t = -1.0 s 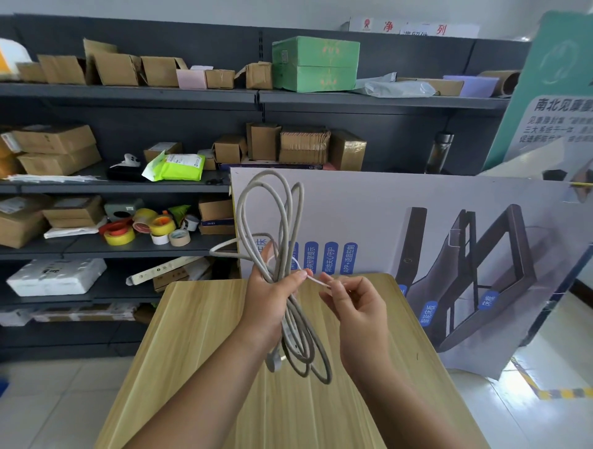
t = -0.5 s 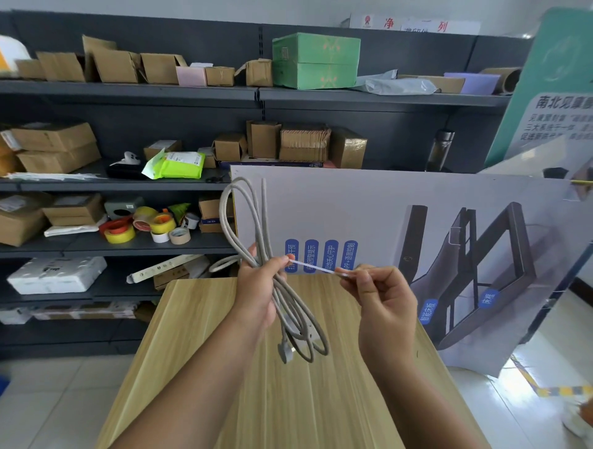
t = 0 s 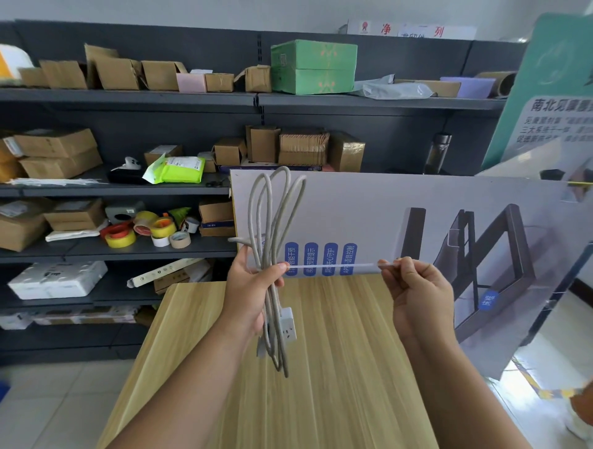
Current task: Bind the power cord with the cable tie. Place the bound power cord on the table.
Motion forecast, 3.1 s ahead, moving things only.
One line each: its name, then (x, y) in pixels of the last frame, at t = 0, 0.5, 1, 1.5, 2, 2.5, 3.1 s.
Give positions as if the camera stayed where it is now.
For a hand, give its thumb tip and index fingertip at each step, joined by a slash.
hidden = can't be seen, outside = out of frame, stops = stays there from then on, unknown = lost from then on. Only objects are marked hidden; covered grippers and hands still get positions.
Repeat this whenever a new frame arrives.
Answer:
gray coiled power cord: (270, 270) (271, 264) (268, 286) (293, 321) (275, 386) (287, 447) outside
white cable tie: (332, 266) (287, 277) (265, 273) (312, 349) (284, 425) outside outside
left hand: (284, 265)/(274, 247) (279, 247)/(274, 255) (271, 268)/(265, 261) (229, 301)/(261, 287) (214, 383)/(229, 362) (235, 447)/(246, 423) outside
right hand: (406, 259)/(401, 264) (371, 269)/(352, 264) (382, 304)/(326, 309) (372, 335)/(368, 317) (341, 372)/(338, 363) (347, 435)/(344, 425) outside/(358, 441)

